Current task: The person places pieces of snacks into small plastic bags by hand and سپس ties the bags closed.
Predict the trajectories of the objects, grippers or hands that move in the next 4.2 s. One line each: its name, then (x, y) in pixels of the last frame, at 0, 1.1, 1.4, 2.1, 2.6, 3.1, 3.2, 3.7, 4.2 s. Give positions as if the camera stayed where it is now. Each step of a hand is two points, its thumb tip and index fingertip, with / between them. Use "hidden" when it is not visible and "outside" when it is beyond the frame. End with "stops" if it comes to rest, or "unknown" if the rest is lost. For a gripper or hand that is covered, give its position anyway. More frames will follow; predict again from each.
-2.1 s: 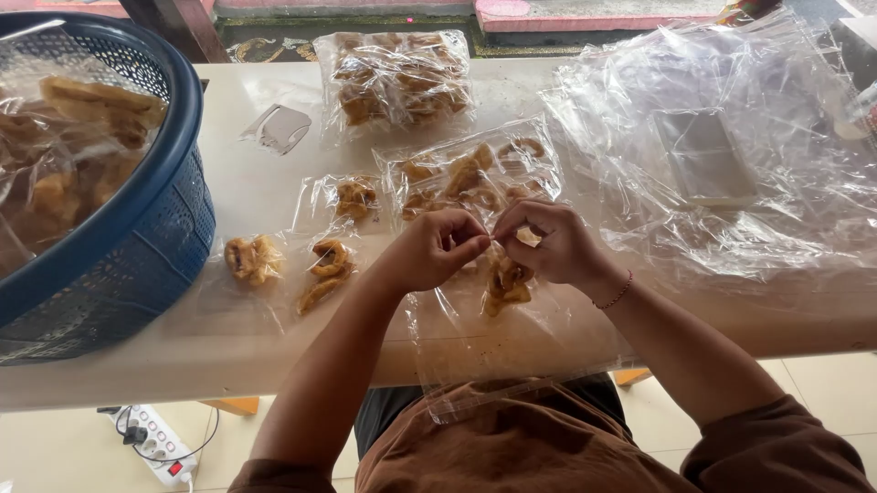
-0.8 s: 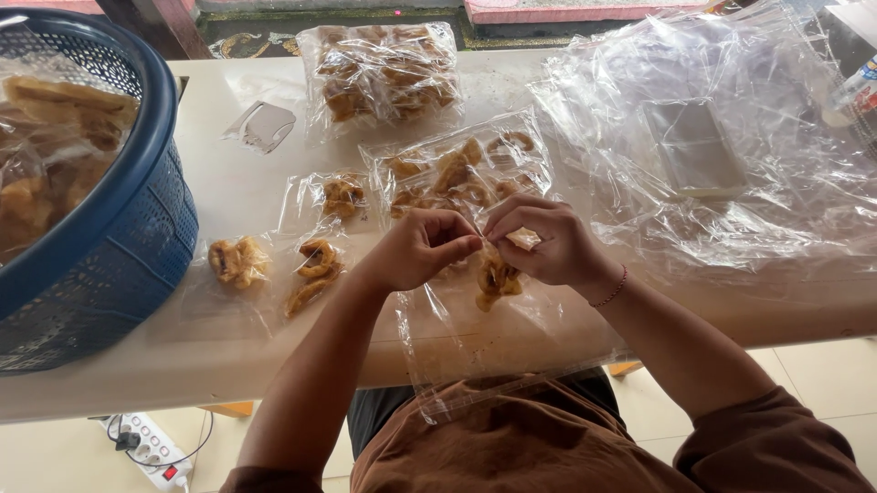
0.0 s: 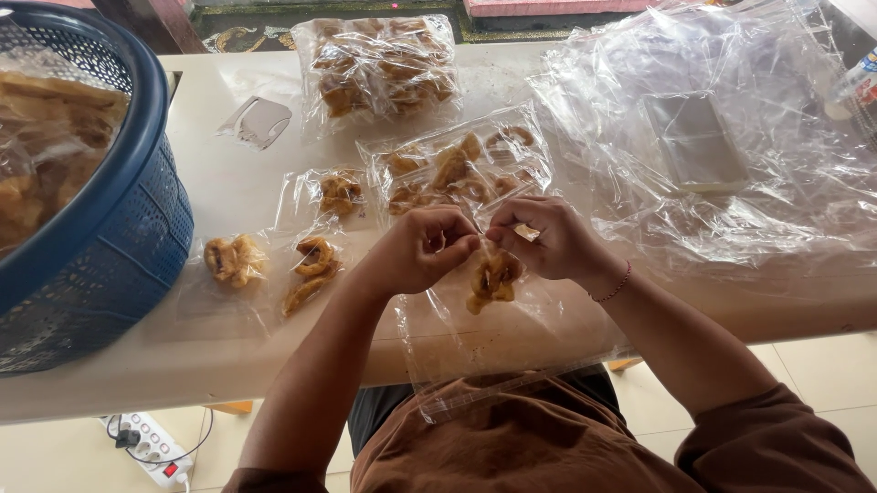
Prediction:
small clear bag of curled brown snacks: (493, 275) (474, 270) (475, 263) (496, 269) (496, 272) (488, 260) (493, 263) (494, 269) (499, 269)
left hand: (475, 242)/(471, 252) (459, 238)/(458, 239) (459, 232)/(458, 236) (477, 240)/(472, 244) (481, 250)/(479, 248) (468, 231)/(472, 225) (474, 236)/(476, 227) (475, 244)/(471, 243) (478, 249)/(475, 246)
right hand: (493, 233)/(490, 238) (508, 222)/(510, 223) (507, 217)/(502, 202) (493, 233)/(488, 233) (493, 237)/(495, 239) (497, 223)/(495, 220) (494, 224)/(491, 227) (492, 237)/(487, 223) (492, 239)/(491, 237)

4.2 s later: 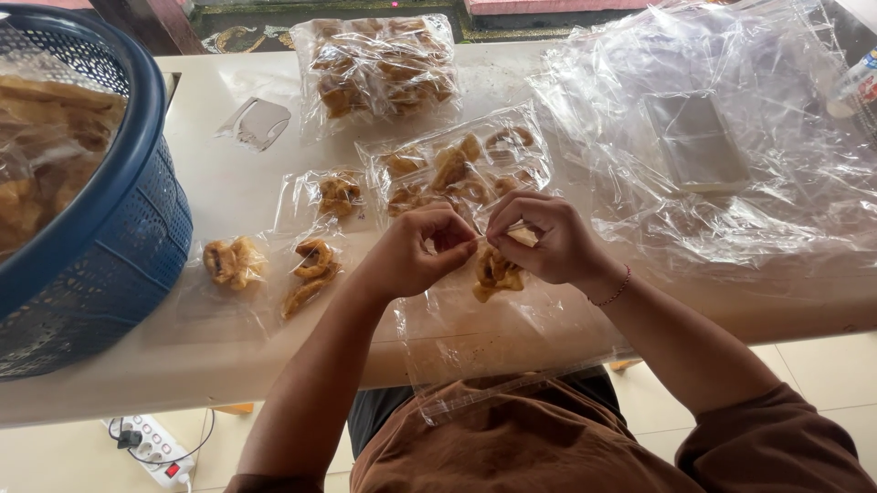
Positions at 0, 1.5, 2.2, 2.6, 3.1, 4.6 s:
small clear bag of curled brown snacks: (497, 270) (480, 243) (548, 208) (581, 420) (505, 284) hidden
large open clear bag of snack packets: (471, 253) (471, 253) (468, 252) (474, 251) (481, 251) (480, 232)
left hand: (476, 250)/(473, 246) (461, 229)/(460, 230) (449, 372)/(450, 339) (459, 354)/(445, 359) (442, 349)/(486, 307) (495, 247)/(458, 187)
right hand: (491, 240)/(490, 238) (488, 256)/(472, 217) (560, 208)/(549, 167) (616, 381)/(554, 361) (518, 282)/(526, 308) (491, 262)/(491, 234)

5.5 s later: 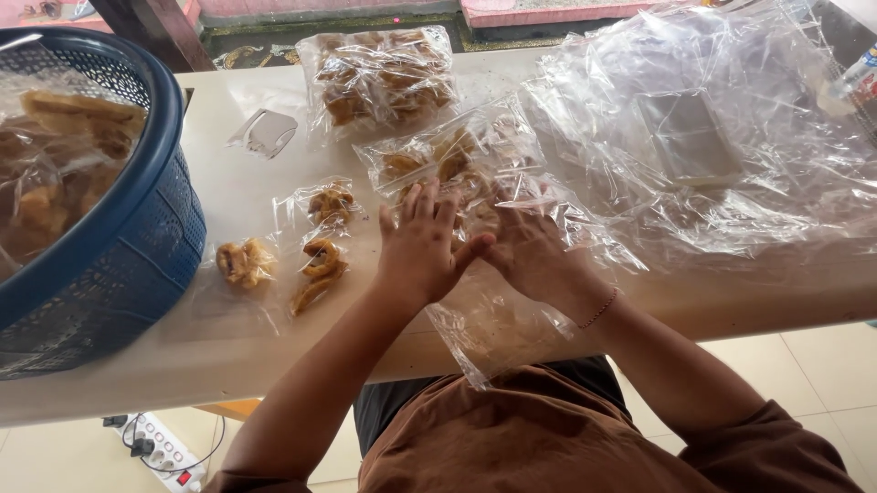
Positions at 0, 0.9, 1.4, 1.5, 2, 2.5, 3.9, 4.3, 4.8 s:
small clear bag of long golden snacks: (244, 264) (244, 264) (244, 264) (244, 264) (263, 247) (453, 200) (478, 272) (480, 269) (485, 268)
left hand: (493, 241)/(457, 194) (483, 231)/(480, 186) (345, 270)/(320, 247) (294, 293)/(259, 287) (271, 272)/(267, 249) (418, 192)/(435, 182) (458, 204)/(455, 184) (456, 203)/(462, 184) (460, 210)/(460, 194)
right hand: (461, 236)/(482, 198) (494, 334)/(467, 279) (499, 344)/(479, 286) (498, 341)/(478, 284) (507, 332)/(490, 284) (489, 227)/(471, 168) (484, 212)/(475, 201) (488, 198)/(478, 182) (492, 204)/(489, 196)

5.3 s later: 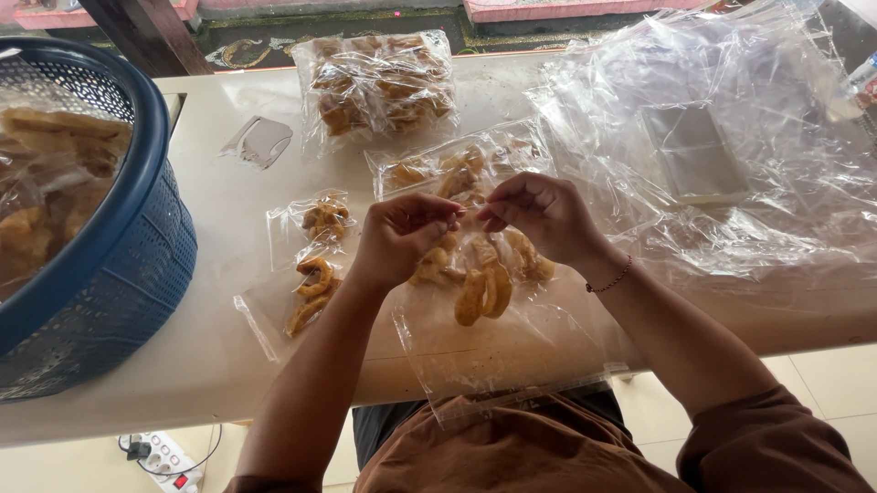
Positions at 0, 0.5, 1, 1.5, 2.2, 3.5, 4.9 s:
right hand: (490, 209)/(487, 201) (492, 217)/(487, 205) (488, 225)/(488, 205) (489, 211)/(491, 207) (489, 212)/(489, 205) (494, 215)/(494, 207) (491, 227)/(490, 199)

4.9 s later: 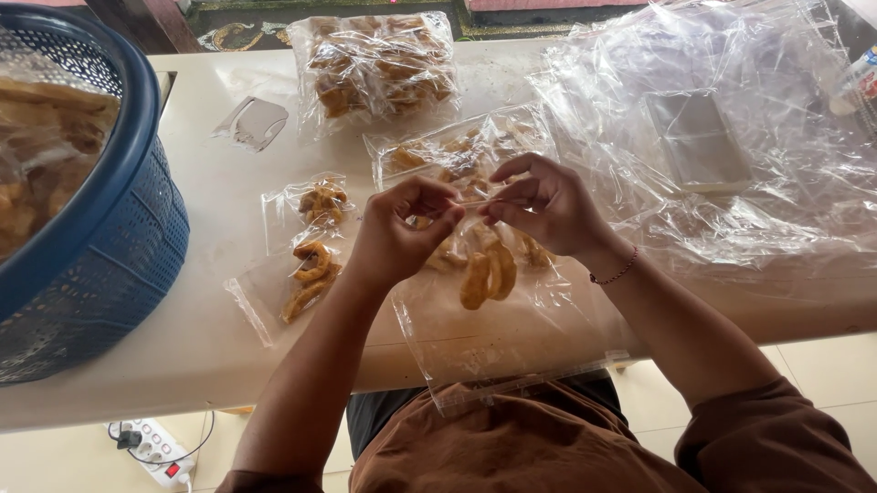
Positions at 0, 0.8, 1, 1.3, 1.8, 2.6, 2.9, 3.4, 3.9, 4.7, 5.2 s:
small clear bag of long golden snacks: (488, 268) (485, 261) (490, 266) (486, 269) (482, 275) (505, 267) (504, 279) (493, 281) (499, 285) (496, 291) (504, 291)
left hand: (460, 213)/(458, 199) (457, 215)/(464, 201) (460, 220)/(464, 204) (456, 213)/(461, 212) (460, 215)/(458, 217) (466, 222)/(468, 214) (474, 233)/(471, 222) (466, 223)/(472, 221) (471, 236)/(473, 226) (470, 235)/(467, 239) (474, 250)/(475, 246)
right hand: (492, 214)/(492, 186) (496, 207)/(499, 198) (493, 215)/(497, 202) (491, 208)/(488, 201) (487, 210)/(485, 205) (487, 210)/(489, 205) (484, 224)/(486, 219) (484, 217)/(480, 217) (485, 230)/(482, 229) (483, 234)/(479, 225) (481, 238)/(480, 240)

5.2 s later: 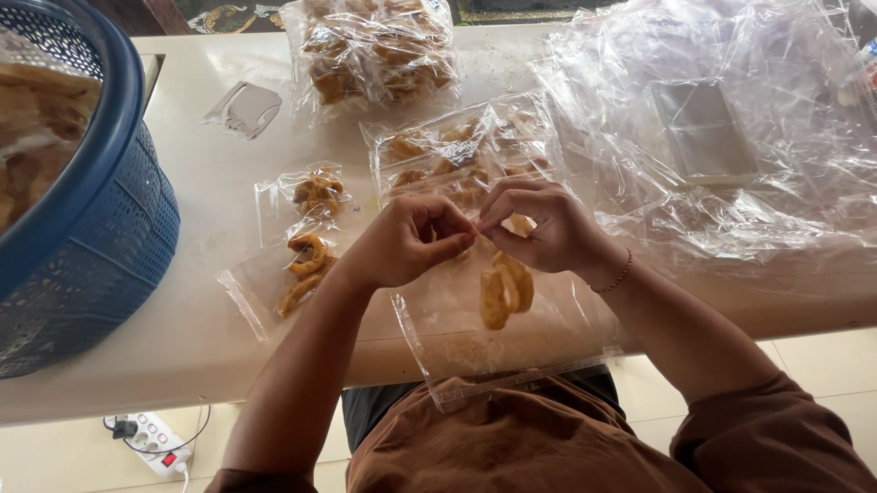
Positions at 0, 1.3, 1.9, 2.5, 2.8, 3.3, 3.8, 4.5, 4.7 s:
small clear bag of long golden snacks: (504, 285) (502, 284) (497, 275) (490, 251) (487, 260) (483, 263) (497, 262) (484, 266) (490, 269)
left hand: (474, 242)/(475, 238) (475, 242)/(471, 239) (474, 225)/(471, 226) (460, 219)/(464, 213) (462, 223)/(458, 208) (461, 213)/(458, 214) (468, 221)/(463, 230) (469, 221)/(472, 218) (474, 229)/(474, 218)
right hand: (481, 230)/(481, 232) (487, 234)/(485, 228) (486, 222)/(480, 216) (502, 204)/(503, 202) (488, 214)/(493, 212) (491, 204)/(491, 212) (492, 209)/(490, 209) (491, 215)/(485, 210) (491, 220)/(485, 219)

